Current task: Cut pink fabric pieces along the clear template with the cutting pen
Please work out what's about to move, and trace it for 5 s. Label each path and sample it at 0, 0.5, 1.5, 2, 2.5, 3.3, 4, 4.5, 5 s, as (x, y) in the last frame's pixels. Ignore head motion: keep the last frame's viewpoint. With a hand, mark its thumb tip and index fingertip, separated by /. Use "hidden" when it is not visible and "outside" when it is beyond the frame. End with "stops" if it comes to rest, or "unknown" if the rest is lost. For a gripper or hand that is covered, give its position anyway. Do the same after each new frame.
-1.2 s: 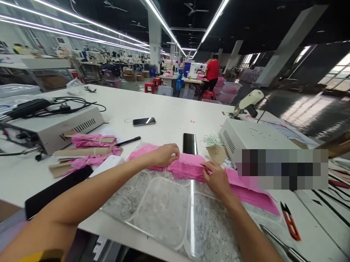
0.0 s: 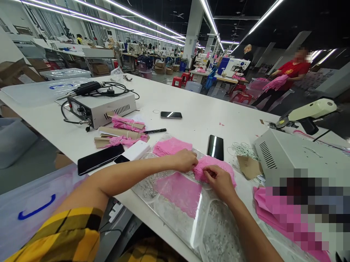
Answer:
pink lace piece: (211, 164) (210, 164) (212, 168) (219, 165) (259, 199) (242, 233) stops
smooth pink fabric piece: hidden hidden hidden hidden hidden hidden hidden (282, 201) (277, 205)
left hand: (196, 169)/(193, 166) (197, 169)/(195, 166) (211, 165)/(209, 166) (215, 176)/(207, 170) (227, 194)/(225, 191) (271, 203)/(271, 196) (270, 201)/(268, 195) (278, 197)/(275, 191) (266, 198)/(260, 199)
right hand: (206, 171)/(203, 171) (205, 170)/(202, 171) (214, 161)/(211, 162) (226, 160)/(224, 160) (285, 210)/(282, 214) (277, 214)/(268, 207) (281, 218)/(276, 206) (286, 216)/(287, 204) (283, 219)/(275, 211)

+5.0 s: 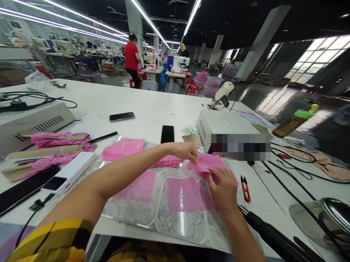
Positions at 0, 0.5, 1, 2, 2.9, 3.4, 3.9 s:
smooth pink fabric piece: (205, 164) (192, 176) (186, 187) (187, 195) (193, 191) (197, 192) (145, 191)
left hand: (197, 163)/(194, 165) (185, 168)/(184, 170) (178, 182)/(177, 186) (173, 194)/(175, 197) (193, 202)/(194, 208) (192, 198)/(192, 200) unknown
right hand: (209, 172)/(207, 170) (204, 175)/(200, 173) (204, 193)/(199, 193) (207, 204)/(199, 201) (207, 206)/(199, 198) (210, 197)/(201, 192) (155, 186)/(146, 185)

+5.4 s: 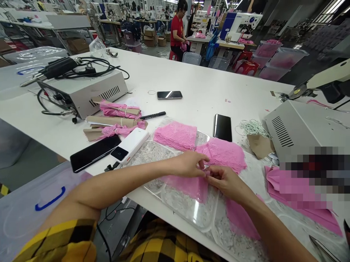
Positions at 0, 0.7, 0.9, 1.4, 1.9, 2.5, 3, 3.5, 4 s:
smooth pink fabric piece: (189, 182) (187, 182) (187, 181) (186, 179) (182, 173) stops
smooth pink fabric piece: (242, 217) (242, 217) (242, 217) (242, 217) (254, 215) (258, 218) (268, 221) (283, 230) (336, 257)
stack of smooth pink fabric: (300, 198) (300, 198) (300, 198) (300, 198) (300, 198) (300, 198) (300, 198) (300, 198) (301, 187)
left hand: (204, 175)/(209, 165) (205, 172)/(203, 175) (204, 170)/(202, 173) (201, 167)/(199, 171) (219, 197)/(221, 199) (226, 203)/(224, 196) (224, 196)/(219, 202) (227, 193)/(220, 200) (287, 190)/(284, 188)
right hand: (200, 176)/(209, 182) (204, 182)/(213, 189) (204, 183)/(214, 189) (204, 184)/(210, 191) (235, 188)/(229, 186) (235, 189)/(233, 190) (239, 189)/(236, 190) (243, 187)/(237, 184) (304, 207)/(294, 198)

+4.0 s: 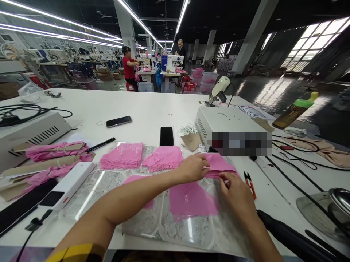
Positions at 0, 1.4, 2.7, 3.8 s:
stack of smooth pink fabric: (218, 164) (218, 165) (225, 170) (221, 171)
brown cardboard pattern piece: hidden hidden (203, 181) (205, 170)
left hand: (209, 171)/(209, 170) (209, 161)/(207, 159) (213, 167)/(210, 165) (201, 164)/(196, 170)
right hand: (220, 178)/(217, 175) (213, 166)/(210, 164) (220, 191)/(215, 193) (216, 181)/(212, 181)

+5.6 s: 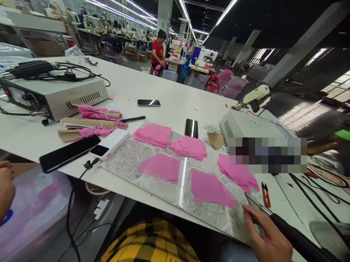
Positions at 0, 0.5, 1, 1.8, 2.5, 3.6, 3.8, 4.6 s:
black-handled cutting pen: (290, 231) (290, 231) (290, 231) (290, 231) (290, 231) (309, 238) (313, 239) (297, 230)
right hand: (243, 212)/(241, 206) (240, 209)/(237, 201) (237, 202)/(233, 200) (241, 203)/(237, 195) (240, 210)/(232, 198) unknown

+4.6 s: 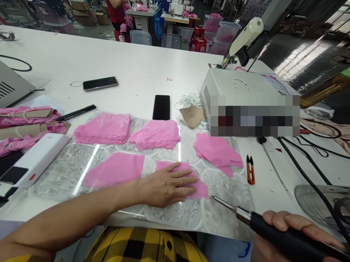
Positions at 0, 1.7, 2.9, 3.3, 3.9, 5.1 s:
black-handled cutting pen: (279, 234) hidden hidden hidden (158, 218) (153, 207)
left hand: (186, 200)/(197, 192) (148, 190)/(164, 192) (147, 192)/(163, 195) (143, 188)/(161, 189) (123, 194)/(134, 188) (130, 192)/(138, 187)

